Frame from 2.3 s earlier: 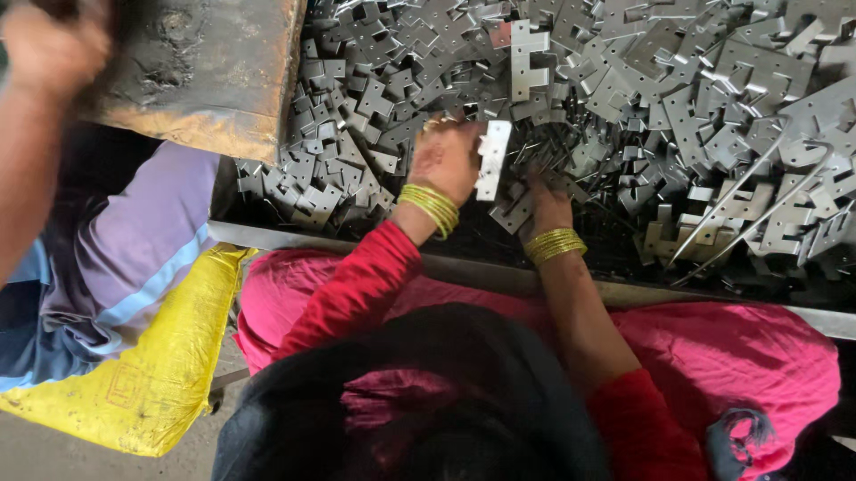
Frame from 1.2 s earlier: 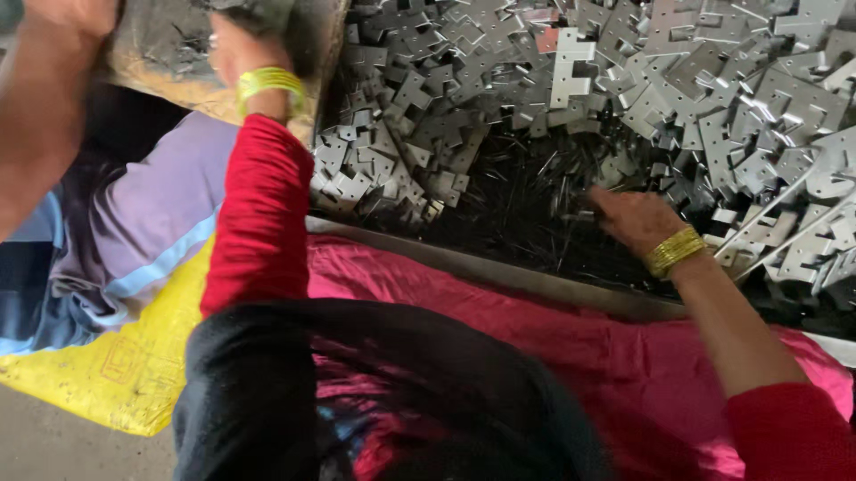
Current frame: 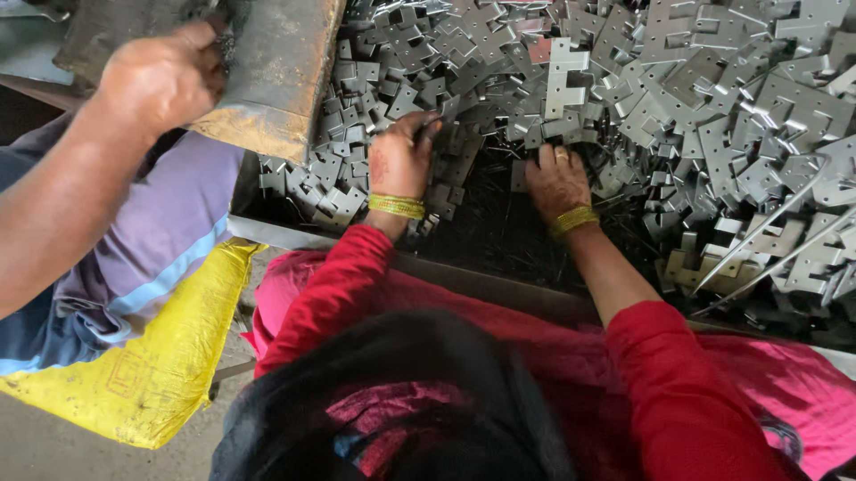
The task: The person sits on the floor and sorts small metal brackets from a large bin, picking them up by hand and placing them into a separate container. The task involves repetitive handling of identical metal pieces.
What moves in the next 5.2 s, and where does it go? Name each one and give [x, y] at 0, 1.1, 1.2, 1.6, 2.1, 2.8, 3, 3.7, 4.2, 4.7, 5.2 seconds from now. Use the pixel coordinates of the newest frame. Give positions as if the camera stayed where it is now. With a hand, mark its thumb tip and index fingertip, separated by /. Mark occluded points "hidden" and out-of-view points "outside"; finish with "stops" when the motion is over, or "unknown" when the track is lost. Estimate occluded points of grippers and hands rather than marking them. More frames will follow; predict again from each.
notched metal hinge bracket: [523, 175] [512, 211] [508, 206] [389, 104] [333, 79] [251, 41] [251, 41] hidden hidden hidden hidden
notched metal hinge bracket: hidden hidden hidden [639, 209] [578, 222] [590, 177] [619, 183] [561, 173] [563, 161] [544, 211] [502, 192]
left hand: [435, 129]/[432, 117] [505, 207]/[497, 198] [498, 204]/[489, 194] [390, 118]/[388, 113] [247, 28]/[217, 13] [552, 213]/[546, 203] [496, 193]/[481, 185] [460, 135]/[460, 126] [461, 131]/[448, 109] [470, 157]/[461, 137] [486, 203]/[473, 181]
right hand: [539, 172]/[539, 166] [648, 217]/[648, 223] [669, 248]/[671, 242] [650, 214]/[665, 207] [586, 216]/[602, 190] [587, 186]/[598, 173] [614, 169]/[611, 168] [568, 184]/[572, 183] [550, 183]/[560, 171] [559, 185]/[551, 179] [507, 179]/[503, 184]

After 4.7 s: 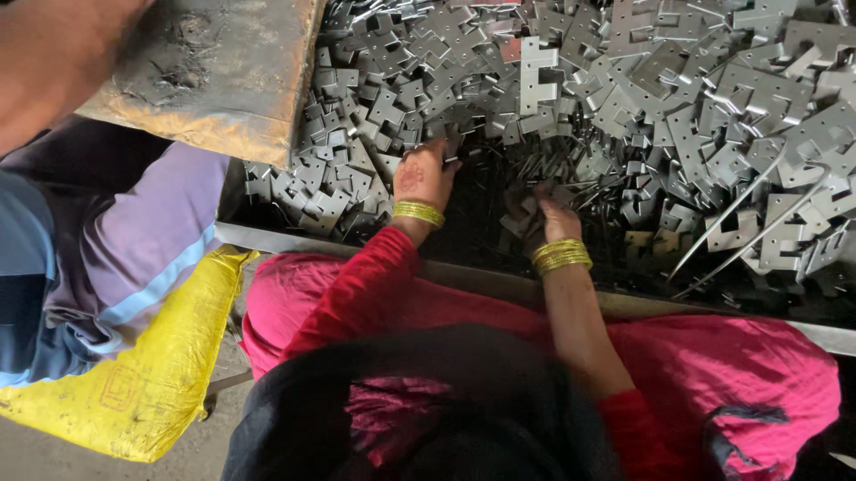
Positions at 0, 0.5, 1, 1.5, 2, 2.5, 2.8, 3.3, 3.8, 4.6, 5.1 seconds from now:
notched metal hinge bracket: [528, 211] [487, 194] [461, 196] [434, 160] hidden hidden hidden hidden hidden hidden hidden
notched metal hinge bracket: hidden hidden hidden hidden [538, 172] [599, 177] [580, 214] [588, 227] [577, 235] [553, 215] [505, 203]
left hand: [454, 162]/[444, 143] [472, 205]/[458, 185] [456, 198]/[448, 183] [403, 166]/[395, 156] [281, 79]/[251, 63] [447, 181]/[446, 178] [519, 186]/[520, 183] [507, 198]/[504, 193] [497, 185]/[495, 183] [533, 229]/[526, 204] [499, 213]/[490, 200]
right hand: [541, 185]/[534, 180] [491, 181]/[488, 187] [545, 226]/[545, 218] [586, 187]/[586, 179] [556, 185]/[552, 174] [585, 182]/[591, 177] [609, 190]/[602, 188] [599, 205]/[597, 200] [591, 203]/[584, 198] [548, 207]/[543, 203] [628, 240]/[617, 227]

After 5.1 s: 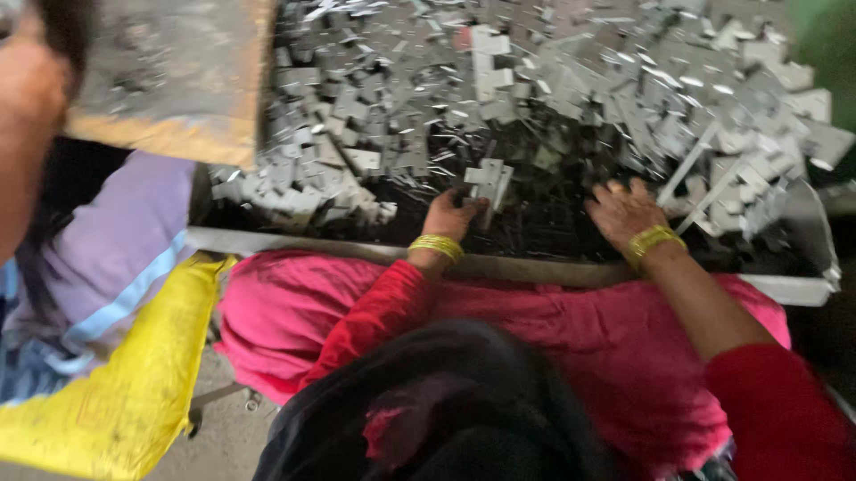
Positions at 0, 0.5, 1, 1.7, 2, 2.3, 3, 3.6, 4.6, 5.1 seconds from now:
notched metal hinge bracket: [490, 187] [208, 37] [227, 40] [227, 40] [227, 40] [227, 40] [227, 40] [227, 40] [227, 40] hidden
shiny metal hinge bracket: hidden [605, 168] [518, 180] [635, 96] hidden hidden hidden hidden hidden hidden
notched metal hinge bracket: hidden [552, 194] [552, 194] [552, 194] [523, 189] [523, 176] [498, 180] [467, 180] [241, 33] [241, 33]
notched metal hinge bracket: hidden hidden hidden hidden hidden hidden hidden [534, 204] [519, 157] [540, 198]
left hand: [485, 198]/[475, 188] [233, 56]/[216, 52] [496, 186]/[486, 173] [468, 199]/[464, 197] [470, 191]/[468, 190] [469, 196]/[468, 196] [493, 178]/[481, 160] [468, 188]/[460, 178] [294, 101]/[247, 59] [447, 163]/[443, 157]
right hand: [607, 218]/[597, 207] [577, 186]/[602, 178] [547, 195]/[560, 182] [621, 97]/[630, 89] [533, 174]/[534, 169] [531, 162]/[535, 159] [525, 176]/[509, 180] [550, 204]/[585, 182] [535, 163]/[535, 155] [548, 171]/[538, 173]

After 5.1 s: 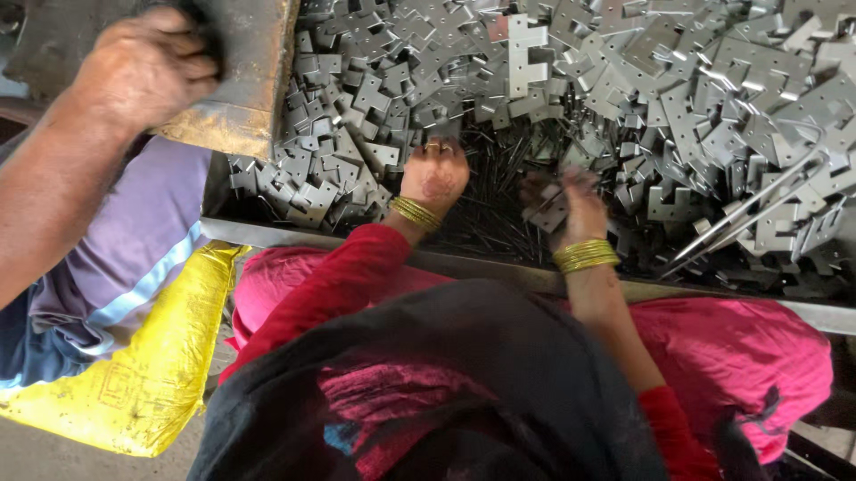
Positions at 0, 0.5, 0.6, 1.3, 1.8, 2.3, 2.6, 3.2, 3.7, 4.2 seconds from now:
notched metal hinge bracket: [555, 203] [539, 198] [522, 193] [492, 189] [369, 127] [228, 56] stops
notched metal hinge bracket: hidden hidden hidden hidden [536, 196] [489, 180] [491, 197] [570, 216] [544, 210] [553, 211]
shiny metal hinge bracket: hidden hidden hidden hidden hidden hidden hidden [493, 118] [490, 130] [488, 142]
left hand: [456, 162]/[453, 155] [519, 228]/[515, 200] [504, 210]/[498, 185] [488, 189]/[485, 180] [240, 32]/[214, 32] [360, 161]/[356, 140] [385, 163]/[381, 146] [460, 114]/[452, 99] [539, 158]/[542, 157] [531, 221]/[534, 202]
right hand: [565, 174]/[554, 175] [535, 188]/[521, 189] [523, 188]/[519, 180] [610, 215]/[623, 195] [548, 223]/[566, 201] [504, 199]/[497, 176] [500, 211]/[504, 198] [589, 194]/[579, 192] [561, 189]/[551, 185] [560, 189]/[554, 180]

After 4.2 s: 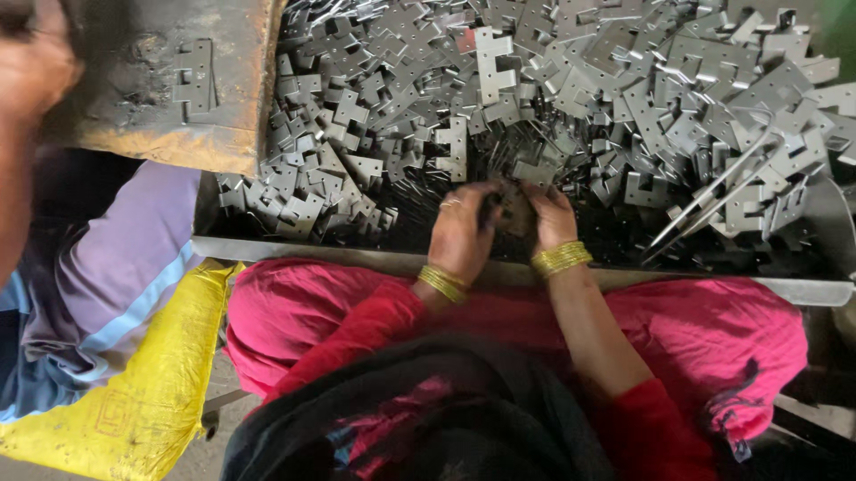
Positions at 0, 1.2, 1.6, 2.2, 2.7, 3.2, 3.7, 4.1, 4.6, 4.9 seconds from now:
notched metal hinge bracket: [516, 204] [329, 151] [229, 69] [173, 67] [173, 67] [173, 67] hidden hidden hidden hidden
notched metal hinge bracket: hidden [519, 188] [535, 169] [491, 167] [551, 199] [513, 186] [482, 195] [461, 175] [149, 44] [210, 55]
notched metal hinge bracket: hidden hidden hidden hidden hidden hidden hidden hidden [490, 176] [516, 159]
left hand: [498, 216]/[499, 197] [337, 160]/[334, 154] [256, 95]/[241, 85] [386, 138]/[386, 124] [444, 162]/[442, 153] [493, 196]/[489, 173] [479, 201]/[472, 186] [453, 173]/[435, 157] [176, 59]/[129, 37] [400, 132]/[384, 125]
right hand: [526, 183]/[520, 175] [535, 198]/[534, 178] [540, 182]/[557, 162] [511, 175]/[501, 166] [554, 182]/[550, 174] [540, 175]/[520, 185] [567, 170]/[582, 166] [594, 181]/[602, 181] [488, 179]/[502, 158] [508, 171]/[507, 161]

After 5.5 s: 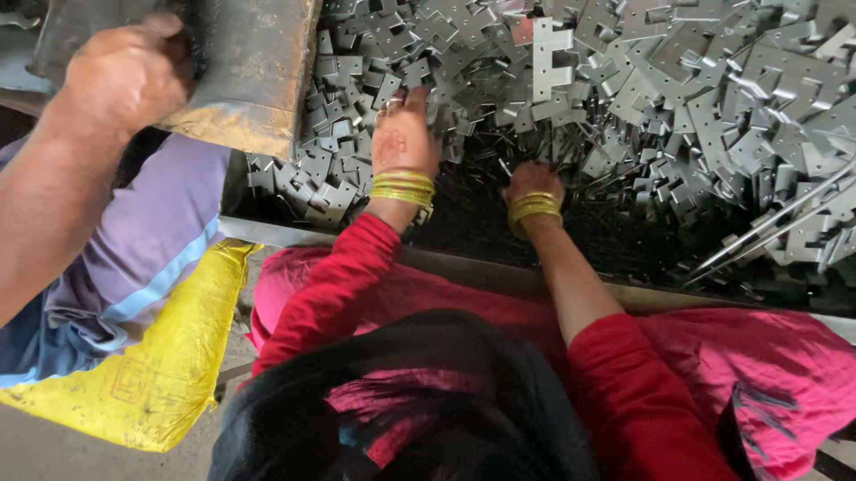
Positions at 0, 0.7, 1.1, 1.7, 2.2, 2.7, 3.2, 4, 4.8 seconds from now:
notched metal hinge bracket: [608, 174] [666, 186] [609, 202] [561, 198] [536, 192] [340, 46] [249, 41] hidden hidden
notched metal hinge bracket: hidden hidden hidden hidden hidden [530, 205] [546, 177] [652, 159] [573, 211]
left hand: [425, 133]/[420, 100] [525, 132]/[524, 121] [529, 138]/[535, 120] [542, 208]/[546, 185] [517, 204]/[515, 183] [331, 85]/[320, 58] [342, 79]/[288, 29] [468, 131]/[473, 124] [573, 177]/[576, 153]
right hand: [506, 190]/[528, 181] [695, 174]/[688, 170] [617, 183]/[610, 173] [579, 178]/[562, 188] [714, 181]/[759, 164] [560, 214]/[548, 203] [550, 205]/[568, 179] [629, 161]/[635, 155] [613, 183]/[576, 182]

